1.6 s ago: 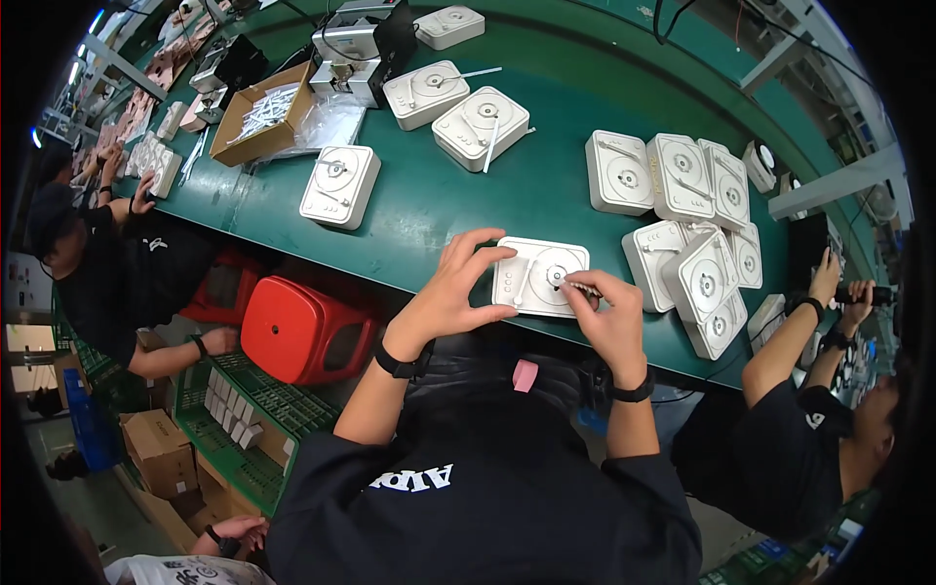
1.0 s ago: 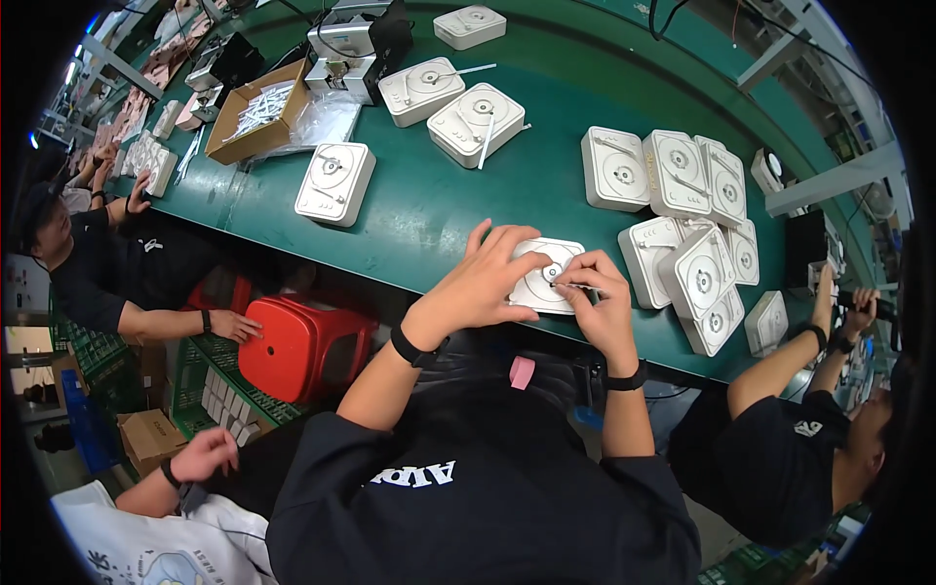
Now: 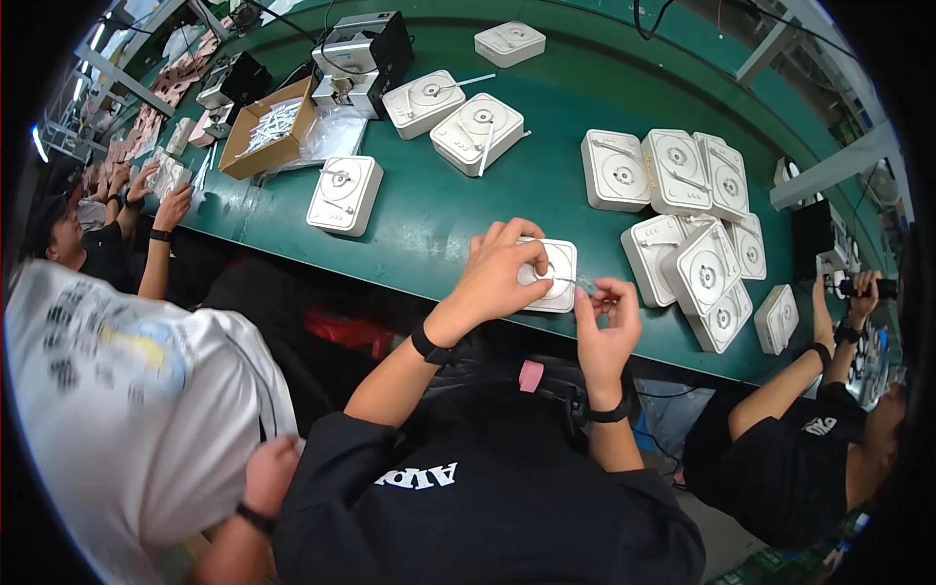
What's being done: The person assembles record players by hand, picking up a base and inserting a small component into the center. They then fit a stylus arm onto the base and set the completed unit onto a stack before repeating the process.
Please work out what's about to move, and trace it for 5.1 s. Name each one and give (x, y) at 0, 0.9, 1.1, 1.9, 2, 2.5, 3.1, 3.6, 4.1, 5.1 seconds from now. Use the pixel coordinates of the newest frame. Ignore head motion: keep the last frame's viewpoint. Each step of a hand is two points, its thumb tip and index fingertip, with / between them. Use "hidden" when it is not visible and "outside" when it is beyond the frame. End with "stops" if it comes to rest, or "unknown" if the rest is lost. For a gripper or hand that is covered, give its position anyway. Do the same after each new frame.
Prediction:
thin white plastic strip: (567, 281) (551, 278) (551, 277) (551, 256) (552, 256) hidden hidden hidden hidden hidden
left hand: (545, 288)/(534, 276) (550, 291)/(525, 276) (551, 290)/(527, 277) (542, 254)/(545, 243) (540, 256)/(543, 246) (534, 264)/(534, 259) (523, 266)/(528, 259) (517, 272)/(525, 260) (512, 271)/(524, 265) (520, 288)/(525, 278)
right hand: (573, 291)/(586, 288) (558, 285)/(559, 271) (560, 279)/(561, 268) (557, 277)/(558, 266) (556, 276)/(557, 264) (557, 277)/(554, 264) (556, 275)/(555, 268) (555, 274)/(554, 269) (555, 272)/(555, 267) (561, 286)/(568, 265)

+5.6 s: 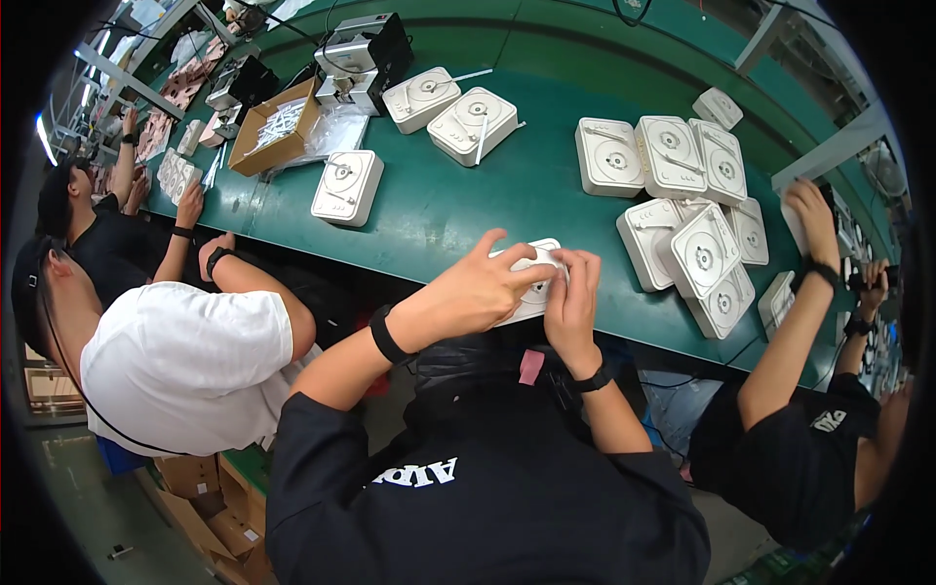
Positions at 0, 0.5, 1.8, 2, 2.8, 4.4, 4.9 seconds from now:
white square record player: (347, 186) (347, 186) (347, 186) (347, 186) (347, 186) (349, 189) (403, 205)
left hand: (516, 301)/(524, 284) (526, 289)/(527, 277) (530, 278)/(527, 254) (528, 283)/(533, 254) (672, 495)/(709, 480) (384, 213)/(364, 195) (413, 232)/(404, 226)
right hand: (555, 271)/(558, 248) (558, 271)/(561, 247) (555, 272)/(560, 247) (554, 272)/(558, 242) (557, 305)/(540, 228) unknown

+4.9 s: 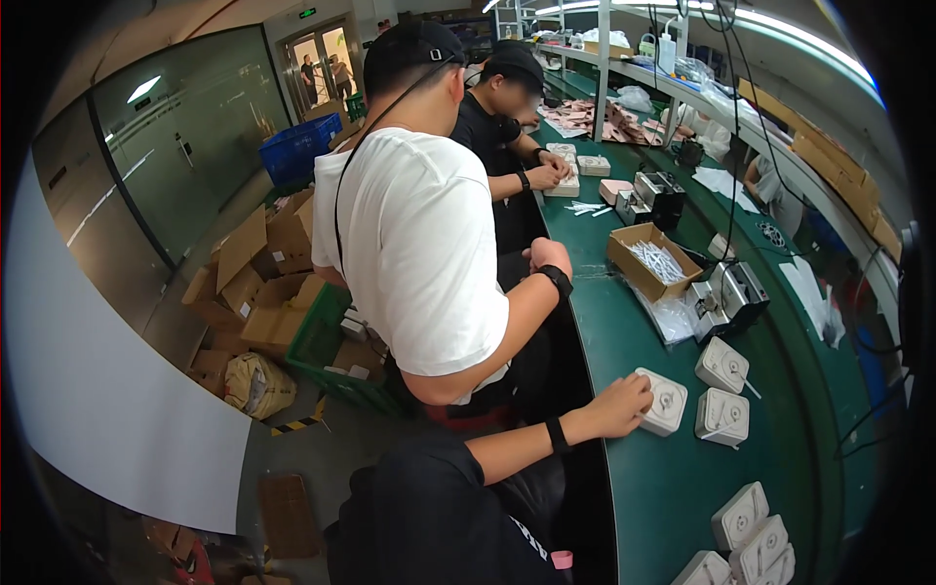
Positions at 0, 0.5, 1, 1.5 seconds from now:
white square record player: (658, 401) (654, 439) (659, 494) (657, 507)
left hand: (636, 415)/(640, 408) (636, 455)/(636, 449) (644, 497)/(670, 470) (635, 512)/(662, 499)
right hand: outside outside (640, 522)/(676, 506) (638, 522)/(676, 505)

